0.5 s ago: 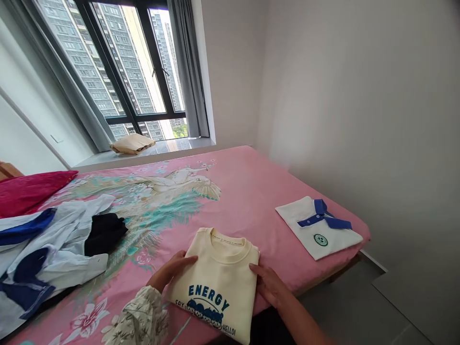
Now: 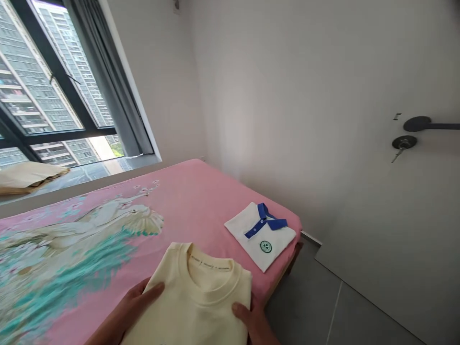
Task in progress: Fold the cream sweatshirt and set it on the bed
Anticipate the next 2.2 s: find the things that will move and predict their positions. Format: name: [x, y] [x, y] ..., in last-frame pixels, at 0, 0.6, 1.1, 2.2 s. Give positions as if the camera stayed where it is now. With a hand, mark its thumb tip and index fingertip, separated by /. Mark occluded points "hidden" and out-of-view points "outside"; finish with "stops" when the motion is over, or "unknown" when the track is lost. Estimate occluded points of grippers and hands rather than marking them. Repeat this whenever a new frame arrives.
cream sweatshirt with blue print: [193, 311] [264, 229] [267, 230] [264, 233]
left hand: [167, 281]/[169, 279] [247, 204]/[244, 208] [244, 211]/[239, 215] [271, 245]/[255, 222]
right hand: [238, 303]/[231, 284] [288, 231]/[291, 231] [287, 230]/[291, 229] [259, 215]/[259, 205]

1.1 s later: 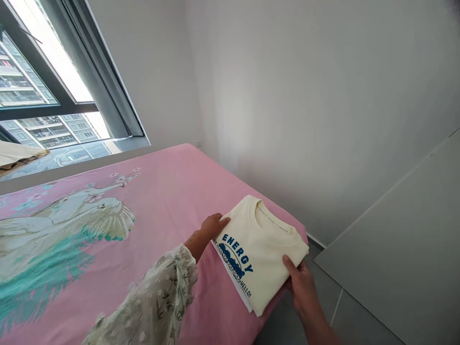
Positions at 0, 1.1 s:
left hand: [230, 219]/[225, 223] [261, 276]/[243, 236]
right hand: [286, 258]/[292, 250] [249, 227]/[252, 211]

